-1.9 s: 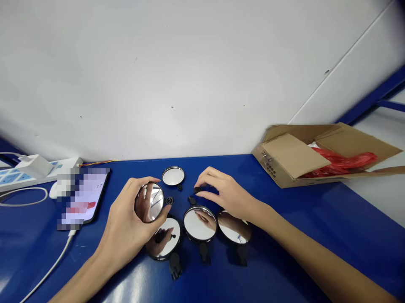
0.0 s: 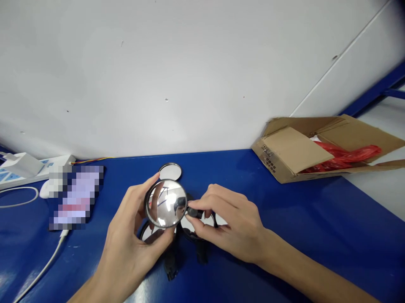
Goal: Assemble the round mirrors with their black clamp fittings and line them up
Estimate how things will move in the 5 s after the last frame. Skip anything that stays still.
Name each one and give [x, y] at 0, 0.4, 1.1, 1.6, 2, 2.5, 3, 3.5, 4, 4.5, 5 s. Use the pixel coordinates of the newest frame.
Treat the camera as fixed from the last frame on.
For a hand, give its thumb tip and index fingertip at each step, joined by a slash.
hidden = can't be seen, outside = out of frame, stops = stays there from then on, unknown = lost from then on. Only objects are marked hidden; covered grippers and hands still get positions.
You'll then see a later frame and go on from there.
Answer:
round mirror with black rim: [166, 204] [171, 192] [179, 207] [225, 203] [238, 224] [235, 221] stops
round mirror with black rim: [170, 172] [170, 172] [170, 172] [170, 172] [170, 172] [170, 173] [164, 185] [162, 189] [151, 191] [144, 210] [154, 214]
black clamp fitting: [194, 212] [192, 212] [191, 239] [234, 232] [244, 253] stops
black clamp fitting: [189, 198] [189, 198] [189, 198] [189, 198] [189, 198] [189, 198] hidden hidden hidden [198, 194] [192, 207]
left hand: [173, 217]/[161, 176] [162, 195]/[161, 181] [169, 202]/[172, 186] [156, 194]/[159, 179] [162, 197]/[165, 183] [162, 203]/[171, 189] [158, 199]/[171, 188] [157, 197]/[171, 188] [157, 198]/[154, 182] [163, 210]/[159, 187] [172, 215]/[159, 204]
right hand: [193, 210]/[191, 212] [190, 214]/[189, 208] [190, 260]/[175, 192] [230, 237]/[218, 182] [242, 257]/[229, 203] [233, 221]/[222, 200] [185, 197]/[188, 194] [203, 186]/[200, 183] [207, 180]/[205, 186] [200, 200]/[193, 189] [194, 215]/[190, 203]

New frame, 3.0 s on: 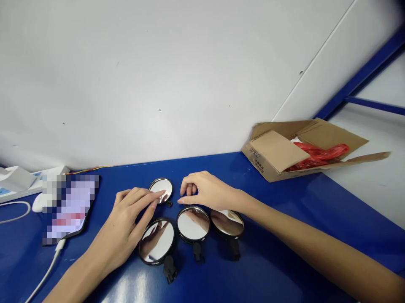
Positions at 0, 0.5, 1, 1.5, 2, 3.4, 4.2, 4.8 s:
round mirror with black rim: [161, 190] [159, 194] [150, 196] [145, 214] [154, 216] [163, 221] [169, 211] [170, 204]
black clamp fitting: hidden hidden hidden [192, 196] [187, 208] [186, 215] [194, 207] [196, 207]
left hand: [156, 204]/[167, 193] [155, 202]/[168, 193] [155, 203]/[151, 188] [161, 214]/[156, 192] [170, 217]/[157, 209] [180, 223]/[166, 221] [182, 228]/[168, 186] [179, 223]/[160, 182]
right hand: [181, 200]/[184, 198] [198, 189]/[195, 187] [202, 183]/[199, 189] [195, 201]/[188, 191] [189, 216]/[186, 205] [186, 223]/[183, 211] [189, 215]/[187, 206] [192, 215]/[193, 207]

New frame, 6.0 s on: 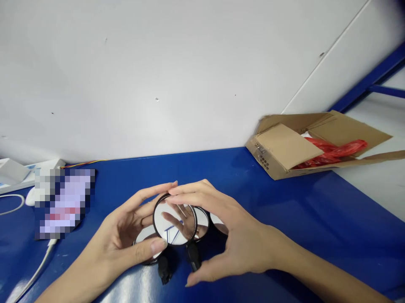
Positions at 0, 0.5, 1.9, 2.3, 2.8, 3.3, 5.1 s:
round mirror with black rim: [175, 219] [188, 216] [190, 223] stops
round mirror with black rim: [149, 242] [149, 242] [149, 242] [149, 242] [150, 240] [141, 235] [163, 253]
black clamp fitting: [163, 268] [163, 268] [163, 268] [163, 268] [164, 268] [155, 246] [189, 267]
left hand: [169, 236]/[171, 185] [168, 226]/[161, 177] [151, 265]/[164, 190] [148, 280]/[165, 199] [146, 267]/[164, 198] [141, 259]/[160, 193] [185, 253]/[183, 240]
right hand: [188, 283]/[168, 206] [196, 278]/[174, 196] [212, 189]/[203, 179] [208, 176]/[203, 183] [212, 173]/[204, 181] [211, 174]/[205, 181] [184, 273]/[197, 262]

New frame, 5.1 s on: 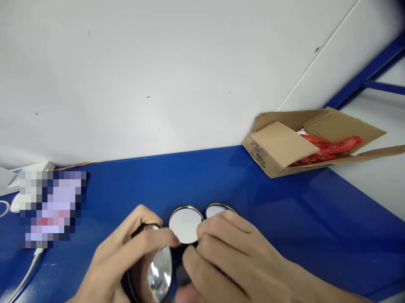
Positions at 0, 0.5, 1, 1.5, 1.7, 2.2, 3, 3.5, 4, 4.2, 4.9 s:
round mirror with black rim: [151, 265] [153, 249] [136, 252] [131, 220] [141, 214] [168, 182] [160, 179] [159, 171] stops
round mirror with black rim: [141, 254] [141, 254] [141, 254] [141, 254] [141, 254] [141, 254] [141, 254] [141, 254] [141, 254] [141, 254] [145, 243]
black clamp fitting: [182, 274] [193, 232] hidden hidden hidden hidden [190, 174] hidden hidden hidden [182, 187]
left hand: [178, 260]/[176, 246] [166, 245]/[175, 221] [159, 250]/[172, 231] [158, 220]/[160, 201] [163, 216]/[164, 184] [155, 195]/[151, 175] [153, 197]/[163, 179] [157, 202]/[166, 180] [157, 198]/[166, 177] [157, 198]/[166, 178] [134, 272]/[162, 221]
right hand: [176, 283]/[191, 269] [187, 256]/[195, 230] [152, 260]/[174, 267] [165, 199]/[174, 220] [157, 210]/[175, 226] [178, 174]/[183, 191] [187, 177]/[179, 176] [182, 182]/[182, 182] [179, 187]/[181, 187] [179, 185]/[180, 184] [200, 174]/[198, 180]

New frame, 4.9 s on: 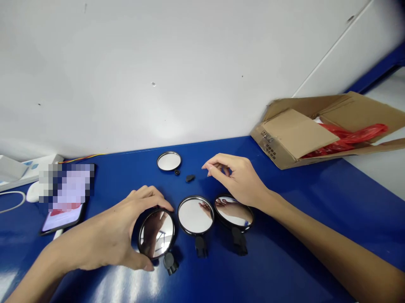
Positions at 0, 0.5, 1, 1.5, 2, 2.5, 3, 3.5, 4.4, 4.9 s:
round mirror with black rim: [156, 233] [159, 201] [173, 232] [157, 225] [151, 205] [152, 203] [155, 199] [168, 199] [195, 156] [193, 157]
black clamp fitting: [170, 262] [188, 207] [198, 234] [197, 209] [196, 193] [196, 182] stops
left hand: [146, 258]/[171, 212] [172, 218]/[168, 179] [194, 232]/[189, 199] [176, 227]/[185, 208] [172, 203]/[171, 186] [172, 199]/[172, 184] [173, 200]/[155, 172] [176, 207]/[167, 168] [164, 189]/[157, 169] [163, 190]/[157, 171]
right hand: [209, 166]/[205, 172] [204, 191]/[197, 190] [185, 247]/[211, 240] [205, 191]/[208, 208] [201, 175]/[202, 176] [198, 180]/[197, 182] [193, 197]/[191, 193] [195, 203]/[195, 199] [201, 168]/[202, 171] [209, 168]/[191, 164]

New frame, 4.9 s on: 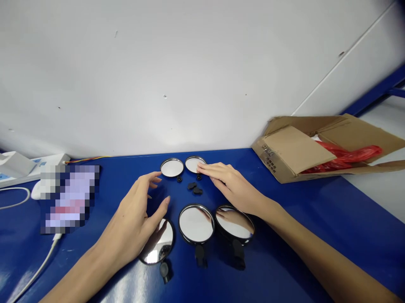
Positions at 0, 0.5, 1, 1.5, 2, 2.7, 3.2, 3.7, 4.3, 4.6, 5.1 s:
round mirror with black rim: [157, 242] [157, 242] [157, 242] [151, 244] [171, 211] [174, 224] [182, 253] [157, 200] [151, 193] [153, 194] [155, 193]
black clamp fitting: [165, 271] [165, 271] [165, 271] [162, 275] [198, 217] [196, 230] [205, 272] hidden hidden hidden hidden
left hand: [166, 195]/[161, 176] [166, 195]/[162, 177] [163, 249]/[167, 192] [140, 267]/[167, 232] [185, 224]/[174, 189] [191, 227]/[182, 195] [185, 260]/[200, 229] [178, 200]/[164, 185] [169, 194]/[152, 181] [169, 194]/[151, 182] [165, 197]/[151, 182]
right hand: [211, 177]/[194, 172] [208, 178]/[192, 171] [208, 178]/[193, 170] [209, 173]/[194, 168] [197, 215]/[196, 214] [185, 234]/[202, 230] [199, 291]/[218, 285] [207, 181]/[205, 187] [201, 184]/[211, 189] [204, 185]/[209, 188] [205, 184]/[206, 187]

